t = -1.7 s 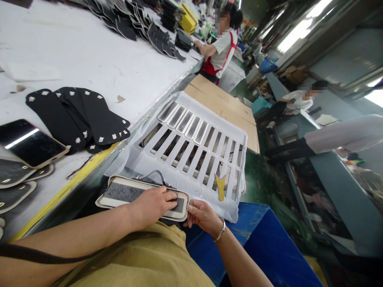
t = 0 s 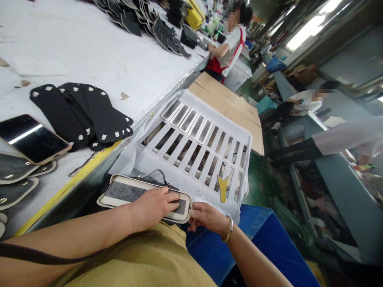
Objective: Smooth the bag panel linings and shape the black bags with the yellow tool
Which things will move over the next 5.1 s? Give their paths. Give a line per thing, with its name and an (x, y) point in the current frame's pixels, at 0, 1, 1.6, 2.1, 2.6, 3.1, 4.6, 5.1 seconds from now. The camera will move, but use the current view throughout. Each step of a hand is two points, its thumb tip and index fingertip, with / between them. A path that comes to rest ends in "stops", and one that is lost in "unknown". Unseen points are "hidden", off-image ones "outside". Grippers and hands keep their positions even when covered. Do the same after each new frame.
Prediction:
black bag with grey, cream-edged panel: (144, 199) (143, 198) (149, 205) (150, 202) (149, 201) (152, 206) stops
left hand: (169, 210)/(177, 206) (169, 209)/(177, 205) (172, 215)/(190, 203) (114, 185)/(117, 177) (122, 186)/(125, 167) (175, 196)/(176, 197) (167, 206)/(179, 200) (164, 201)/(175, 197)
right hand: (189, 211)/(190, 217) (183, 205)/(189, 211) (182, 205)/(187, 213) (183, 205)/(188, 212) (185, 208)/(191, 203) (185, 197)/(185, 201) (181, 203)/(183, 207) (181, 199)/(180, 204)

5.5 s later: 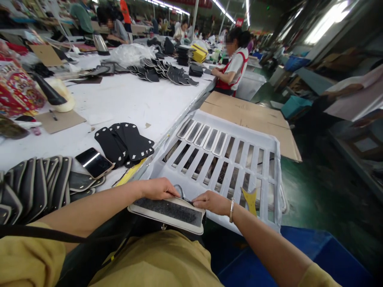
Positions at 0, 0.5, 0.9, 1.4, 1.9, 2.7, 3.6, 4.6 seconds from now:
right hand: (193, 205)/(191, 207) (187, 207)/(184, 202) (181, 204)/(178, 202) (179, 202)/(177, 199) (174, 200)/(173, 198) (164, 196)/(163, 195) (148, 192)/(150, 193) (144, 187)/(146, 196)

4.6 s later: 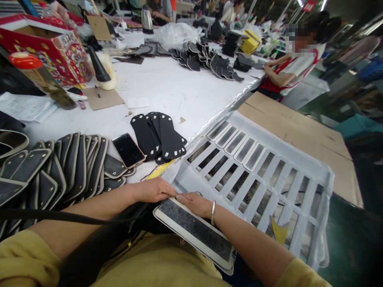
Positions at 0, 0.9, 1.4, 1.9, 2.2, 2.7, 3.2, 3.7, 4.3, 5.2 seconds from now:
black bag with grey, cream-edged panel: (193, 231) (197, 230) (199, 238) (199, 236) (198, 235) (197, 236) (196, 238) (195, 235) (195, 237) (191, 231)
left hand: (170, 197)/(180, 201) (175, 206)/(183, 203) (211, 268)/(214, 264) (217, 262)/(213, 264) (217, 261)/(213, 265) (210, 255)/(211, 255) (188, 248)/(190, 247) (189, 241)/(186, 247) (167, 226)/(168, 228) (163, 218)/(164, 221)
right hand: (176, 197)/(173, 204) (239, 223)/(226, 222) outside/(233, 283) (236, 278)/(231, 280) (235, 277)/(229, 282) (234, 280)/(226, 266) outside/(214, 264) (197, 269)/(202, 249) (184, 261)/(191, 240) (167, 232)/(174, 210)

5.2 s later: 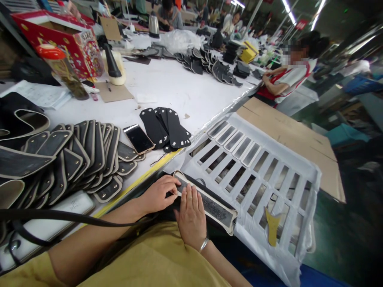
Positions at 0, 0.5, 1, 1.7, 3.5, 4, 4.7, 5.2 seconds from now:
black bag with grey, cream-edged panel: (199, 206) (199, 202) (199, 206) (198, 206) (194, 206) (197, 210) (204, 219) (206, 212)
left hand: (175, 194)/(176, 195) (177, 199)/(177, 196) (178, 201)/(182, 194) (175, 196)/(176, 177) (195, 226)/(197, 217) (192, 214)/(197, 212) (192, 209)/(196, 206) (178, 200)/(182, 169)
right hand: (176, 209)/(183, 190) (209, 209)/(208, 195) (201, 219)/(200, 210) (189, 206)/(194, 207) (206, 220)/(205, 214) (203, 224)/(211, 224) (204, 214)/(213, 222) (266, 220)/(255, 211)

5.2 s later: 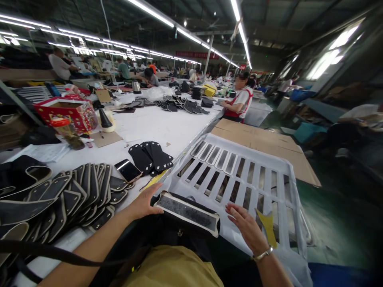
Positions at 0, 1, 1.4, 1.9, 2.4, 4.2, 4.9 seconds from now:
black bag with grey, cream-edged panel: (186, 217) (186, 219) (182, 217) (179, 213) (181, 216) (193, 213) (184, 214)
left hand: (160, 211)/(161, 185) (181, 217)/(183, 194) (158, 195)/(162, 192) (158, 190)/(164, 190) (156, 190)/(163, 194) (186, 218)/(189, 195) (205, 238)/(210, 216)
right hand: (229, 208)/(225, 205) (215, 224)/(208, 214) (212, 216)/(209, 208) (170, 186)/(168, 191) (166, 192)/(171, 204) (260, 221)/(267, 221) (269, 224)/(267, 216)

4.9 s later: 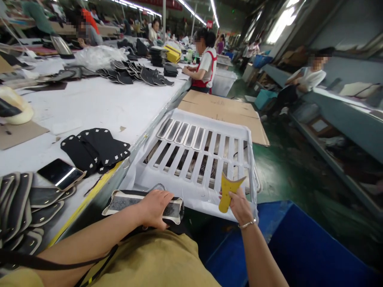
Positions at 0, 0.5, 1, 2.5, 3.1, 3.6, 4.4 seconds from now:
yellow flat shaping tool: (228, 191) (187, 209) (190, 206) (188, 203) (186, 203) (186, 204) (197, 207)
left hand: (167, 225)/(174, 200) (166, 223)/(173, 203) (167, 221)/(175, 196) (179, 185)/(179, 202) (178, 188)/(170, 202) (177, 190)/(170, 203) (178, 194)/(179, 201)
right hand: (230, 191)/(228, 183) (191, 197)/(193, 207) (187, 192)/(191, 201) (183, 192)/(187, 199) (180, 191)/(186, 197) (180, 191)/(185, 198) (192, 195)/(196, 209)

